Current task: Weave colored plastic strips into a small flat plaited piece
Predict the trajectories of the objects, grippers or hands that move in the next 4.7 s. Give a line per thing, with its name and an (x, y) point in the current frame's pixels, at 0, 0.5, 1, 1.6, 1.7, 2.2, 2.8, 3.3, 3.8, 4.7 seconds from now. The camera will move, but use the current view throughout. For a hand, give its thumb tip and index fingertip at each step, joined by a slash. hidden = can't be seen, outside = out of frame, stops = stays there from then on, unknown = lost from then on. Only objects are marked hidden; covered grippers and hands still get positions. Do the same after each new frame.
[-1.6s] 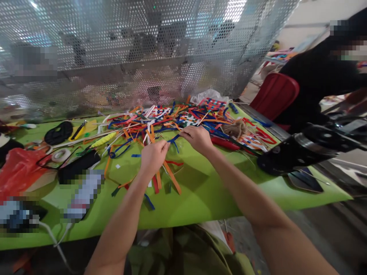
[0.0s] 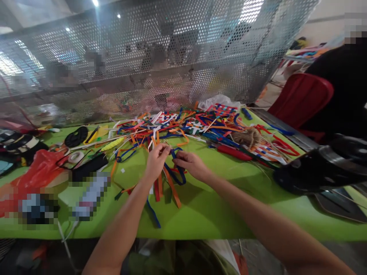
blue plastic strip: (180, 176) (180, 176) (181, 178) (180, 174) (181, 173) (185, 155) (184, 144) (188, 145) (188, 143) hidden
left hand: (171, 146)/(172, 150) (171, 145)/(170, 152) (170, 146)/(165, 152) (162, 141)/(159, 149) (164, 142)/(161, 148) (183, 162)/(183, 168) (167, 151)/(168, 156) (173, 155)/(179, 156) (168, 151)/(174, 150) (156, 149)/(151, 159)
right hand: (172, 160)/(179, 163) (172, 160)/(178, 165) (175, 158)/(177, 162) (177, 151)/(182, 157) (179, 148)/(183, 154) (188, 139)/(191, 143) (203, 129)/(205, 134) (180, 148)/(182, 150) (188, 139)/(191, 142) unknown

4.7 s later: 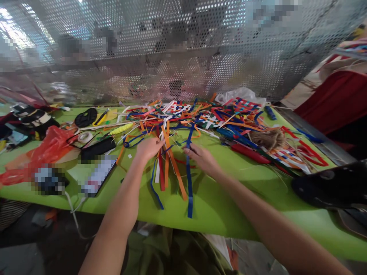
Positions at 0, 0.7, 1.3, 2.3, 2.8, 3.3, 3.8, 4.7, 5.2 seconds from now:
blue plastic strip: (134, 141) (134, 141) (134, 141) (134, 141) (138, 128) (142, 111) (206, 132) (202, 135) (200, 138)
bunch of multicolored plastic strips: (165, 160) (164, 156) (156, 149) (154, 151) (156, 148) stops
left hand: (166, 140)/(160, 149) (166, 149)/(164, 144) (154, 141)/(154, 137) (165, 142)/(159, 133) (143, 140)/(143, 140) (139, 119)/(141, 122) (188, 146)/(188, 149) (181, 143)/(183, 143) (187, 142)/(181, 149)

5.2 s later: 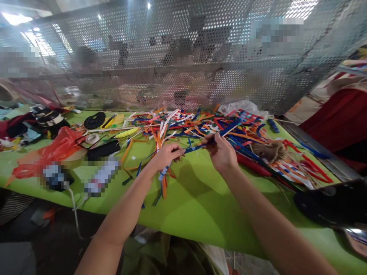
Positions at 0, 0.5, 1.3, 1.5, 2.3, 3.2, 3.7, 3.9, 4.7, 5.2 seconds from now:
blue plastic strip: (201, 146) (216, 138) (183, 137) (188, 106) hidden hidden hidden hidden hidden hidden
orange plastic strip: (127, 152) (127, 152) (127, 152) (127, 152) hidden hidden (133, 158) (145, 156) (190, 149) (193, 150)
left hand: (188, 149)/(182, 155) (193, 154)/(190, 153) (170, 133)/(175, 138) (159, 128)/(165, 126) (130, 144)/(132, 140) (132, 143)/(133, 141) (137, 137)/(138, 132) (156, 135)/(157, 134) (189, 153)/(187, 153) (190, 157)/(188, 159)
right hand: (215, 129)/(208, 138) (198, 139)/(190, 142) (201, 136)/(196, 143) (193, 142)/(187, 147) (188, 146)/(186, 150) (185, 148)/(185, 153) (185, 149)/(184, 153) (182, 152)/(180, 151) (186, 143)/(190, 151) (189, 141)/(194, 150)

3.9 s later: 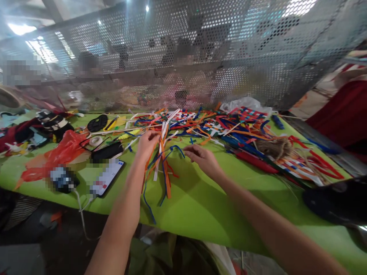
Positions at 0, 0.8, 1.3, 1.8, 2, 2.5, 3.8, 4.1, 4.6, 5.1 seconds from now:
orange plastic strip: (148, 157) (193, 149) (195, 150) (189, 156) (184, 157) (185, 151) (190, 149) (193, 148) (201, 144) (201, 139)
left hand: (158, 136)/(159, 134) (192, 152)/(190, 153) (193, 157)/(192, 158) (193, 157)/(188, 158) (190, 154)/(185, 155) (191, 152)/(186, 153) (186, 152)/(186, 156) (187, 155)/(184, 159) (195, 163)/(190, 165) (188, 157)/(191, 158)
right hand: (185, 151)/(183, 151) (189, 143)/(193, 150) (192, 141)/(197, 149) (200, 133)/(201, 142) (194, 139)/(195, 146) (195, 139)/(197, 144) (198, 141)/(198, 143) (197, 138)/(198, 141) (205, 133)/(208, 135) (187, 145)/(189, 146)

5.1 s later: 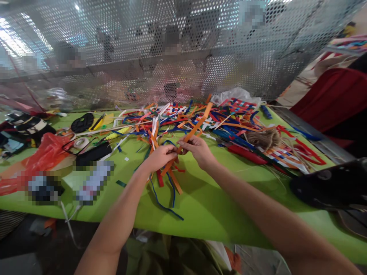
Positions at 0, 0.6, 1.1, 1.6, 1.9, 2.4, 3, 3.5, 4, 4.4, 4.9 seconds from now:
orange plastic strip: (190, 134) (186, 142) (177, 156) (182, 170) (182, 172) (180, 172) (155, 140) (151, 139) (188, 148) (176, 140) (168, 144)
left hand: (179, 154)/(182, 155) (176, 153)/(182, 154) (173, 139)/(176, 140) (171, 142)/(173, 142) (171, 141)/(171, 143) (169, 139)/(168, 139) (142, 127)/(140, 129) (138, 124)/(137, 129) (191, 148)/(187, 158) (177, 140)/(175, 148) (157, 129)/(154, 136)
right hand: (177, 141)/(179, 142) (188, 131)/(186, 139) (170, 148)/(175, 161) (167, 152)/(175, 163) (167, 152)/(176, 164) (166, 153)/(174, 163) (168, 152)/(172, 162) (177, 147)/(174, 151) (190, 138)/(189, 143) (191, 136)/(190, 142) (193, 140)/(187, 137)

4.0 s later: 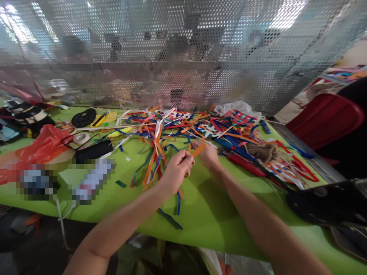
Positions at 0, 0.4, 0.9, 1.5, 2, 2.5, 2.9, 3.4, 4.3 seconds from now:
orange plastic strip: (194, 154) (183, 146) (172, 149) (170, 144) (167, 140) (165, 152) (163, 149) (193, 142) (196, 155)
left hand: (197, 155)/(192, 164) (184, 145)/(181, 153) (164, 132)/(161, 139) (165, 132)/(164, 133) (165, 134)/(164, 134) (165, 137)/(165, 135) (152, 130)/(153, 130) (195, 157)/(188, 152) (199, 167)/(194, 174)
right hand: (193, 145)/(191, 149) (194, 143)/(192, 148) (196, 146)/(190, 143) (184, 151)/(182, 155) (180, 152)/(179, 156) (169, 164)/(169, 170) (172, 161)/(171, 166) (189, 144)/(189, 143) (203, 136)/(200, 140)

